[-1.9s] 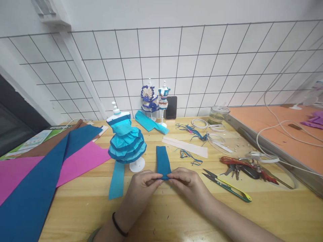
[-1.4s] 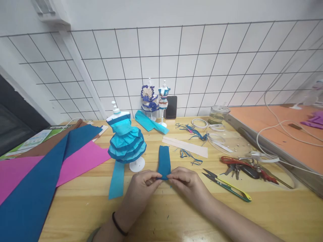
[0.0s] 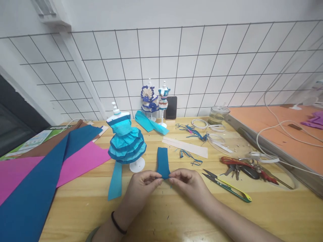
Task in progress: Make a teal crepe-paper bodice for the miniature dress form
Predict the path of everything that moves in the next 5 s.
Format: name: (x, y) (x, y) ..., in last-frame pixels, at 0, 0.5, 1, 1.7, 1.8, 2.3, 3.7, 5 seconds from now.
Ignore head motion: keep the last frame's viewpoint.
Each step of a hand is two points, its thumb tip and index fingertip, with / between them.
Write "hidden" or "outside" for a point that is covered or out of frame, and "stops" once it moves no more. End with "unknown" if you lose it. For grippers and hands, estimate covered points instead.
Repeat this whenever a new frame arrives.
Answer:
left hand: (162, 180)/(163, 178) (162, 179)/(162, 178) (163, 180)/(160, 179) (163, 179)/(161, 180) (164, 180)/(160, 178) (164, 181)/(162, 179) (163, 178)/(159, 169) (165, 182)/(163, 166)

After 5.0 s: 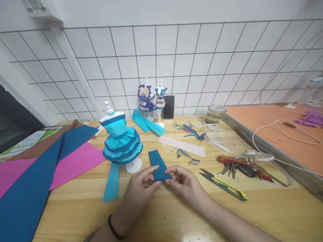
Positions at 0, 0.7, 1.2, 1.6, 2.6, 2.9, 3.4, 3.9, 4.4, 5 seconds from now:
left hand: (162, 183)/(160, 167) (158, 181)/(161, 178) (158, 181)/(160, 180) (160, 182)/(161, 180) (156, 181)/(160, 178) (158, 181)/(161, 175) (160, 182)/(164, 182) (160, 180)/(161, 177) stops

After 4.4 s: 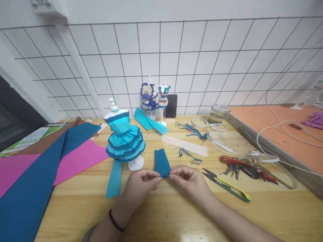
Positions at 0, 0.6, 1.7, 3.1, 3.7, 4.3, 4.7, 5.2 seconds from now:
left hand: (162, 179)/(161, 178) (163, 181)/(161, 177) (164, 180)/(159, 181) (165, 183)/(162, 167) (161, 180)/(163, 174) (160, 179)/(163, 178) (163, 182)/(166, 178) (162, 180)/(165, 180)

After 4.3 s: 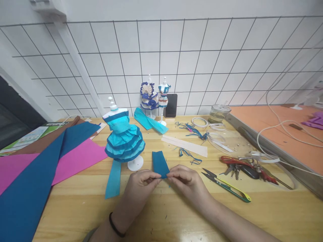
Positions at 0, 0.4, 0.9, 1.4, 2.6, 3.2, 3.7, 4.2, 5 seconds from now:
left hand: (160, 179)/(162, 178) (162, 182)/(166, 178) (161, 180)/(165, 180) (160, 178)/(161, 176) (161, 178)/(158, 178) (164, 181)/(159, 164) (165, 182)/(160, 162) (162, 181)/(160, 164) (160, 180)/(163, 175)
right hand: (169, 179)/(165, 178) (168, 180)/(164, 181) (167, 180)/(166, 180) (168, 177)/(167, 176) (168, 176)/(169, 176) (168, 176)/(169, 172) (166, 181)/(166, 173) (168, 178)/(167, 174) (169, 178)/(164, 176)

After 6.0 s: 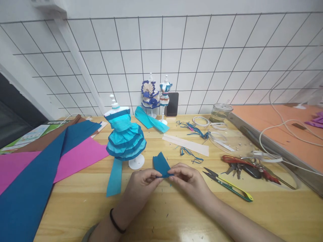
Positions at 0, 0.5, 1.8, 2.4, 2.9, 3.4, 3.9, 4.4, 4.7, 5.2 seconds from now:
left hand: (162, 179)/(164, 178) (163, 177)/(162, 176) (167, 183)/(157, 156) (166, 180)/(153, 154) (164, 178)/(152, 154) (162, 177)/(153, 153) (161, 178)/(164, 175) (161, 178)/(163, 178) (162, 178)/(164, 173) (163, 179)/(167, 178)

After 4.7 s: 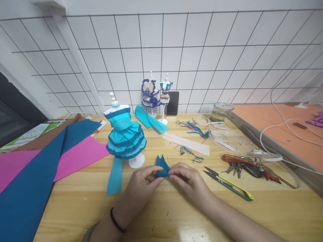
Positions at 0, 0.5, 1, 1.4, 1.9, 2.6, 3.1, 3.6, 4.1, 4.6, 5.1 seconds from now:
left hand: (162, 178)/(164, 172) (163, 178)/(167, 178) (162, 177)/(164, 176) (162, 176)/(162, 175) (163, 177)/(162, 176) (163, 176)/(157, 167) (167, 181)/(155, 154) (165, 179)/(155, 156) (164, 176)/(154, 155) (163, 177)/(154, 174) (162, 179)/(165, 176)
right hand: (171, 176)/(167, 177) (169, 178)/(167, 178) (170, 176)/(168, 176) (171, 175)/(171, 172) (171, 174)/(172, 172) (171, 174)/(173, 173) (169, 177)/(172, 174) (168, 176)/(173, 173) (170, 177)/(180, 182) (169, 178)/(167, 174) (169, 178)/(166, 174)

